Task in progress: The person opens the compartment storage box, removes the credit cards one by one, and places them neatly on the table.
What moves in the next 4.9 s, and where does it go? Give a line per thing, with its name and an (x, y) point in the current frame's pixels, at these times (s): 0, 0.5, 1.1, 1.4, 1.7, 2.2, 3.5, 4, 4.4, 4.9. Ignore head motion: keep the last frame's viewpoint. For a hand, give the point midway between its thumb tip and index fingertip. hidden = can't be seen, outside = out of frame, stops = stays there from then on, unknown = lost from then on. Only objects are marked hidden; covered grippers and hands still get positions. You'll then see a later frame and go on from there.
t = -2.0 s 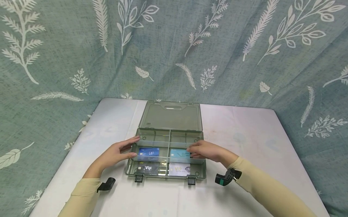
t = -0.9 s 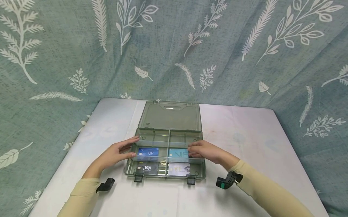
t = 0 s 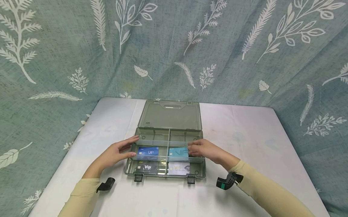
teal VIP card: (178, 153) (177, 152) (174, 151) (174, 150) (173, 150) (174, 151) (178, 151) (183, 150) (187, 149) (192, 147)
right hand: (182, 146) (181, 144) (175, 141) (172, 143) (169, 145) (169, 145) (175, 146) (181, 146) (185, 145) (190, 142)

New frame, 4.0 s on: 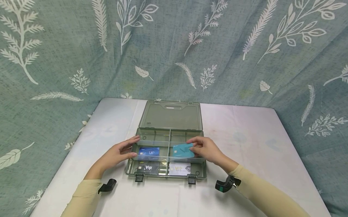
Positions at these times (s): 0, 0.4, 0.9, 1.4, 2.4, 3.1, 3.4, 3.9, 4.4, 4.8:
teal VIP card: (184, 151) (188, 150) (193, 147) (201, 144) (217, 138) (218, 142) stops
right hand: (182, 146) (186, 145) (191, 143) (200, 139) (216, 133) (217, 138) stops

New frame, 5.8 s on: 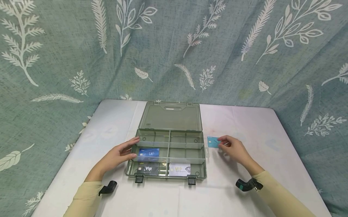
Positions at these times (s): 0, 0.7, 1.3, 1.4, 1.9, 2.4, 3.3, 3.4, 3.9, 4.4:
right hand: (211, 142) (199, 148) (189, 158) (188, 159) (184, 163) (182, 165) (181, 164) stops

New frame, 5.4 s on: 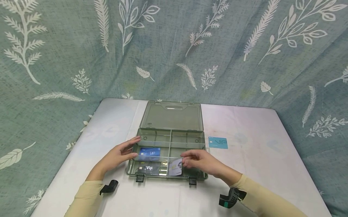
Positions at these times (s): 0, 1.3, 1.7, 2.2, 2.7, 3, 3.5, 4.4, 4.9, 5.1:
white VIP card: (175, 167) (178, 168) (180, 168) (184, 165) (191, 161) (196, 158) (205, 154) (222, 150) (232, 148) (235, 147)
right hand: (176, 158) (173, 163) (177, 163) (181, 159) (189, 156) (194, 153) (203, 150) (220, 145) (229, 143) (233, 142)

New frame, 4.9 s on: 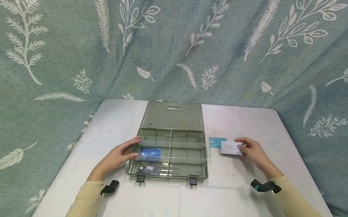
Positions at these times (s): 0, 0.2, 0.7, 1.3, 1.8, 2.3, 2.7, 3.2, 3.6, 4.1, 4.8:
white VIP card: (232, 148) (236, 146) (239, 144) stops
right hand: (230, 143) (234, 142) (236, 140) (234, 140) (234, 141) (234, 141) (233, 139) (227, 138) (218, 140) (210, 143) (199, 145)

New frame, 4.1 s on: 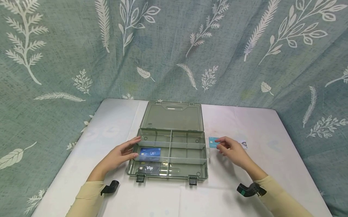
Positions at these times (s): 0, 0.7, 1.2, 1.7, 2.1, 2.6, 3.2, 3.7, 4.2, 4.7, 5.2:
right hand: (209, 144) (199, 145) (191, 144) (182, 146) (175, 145) (168, 146) (157, 143) (150, 143) (148, 143) (143, 149) (144, 148)

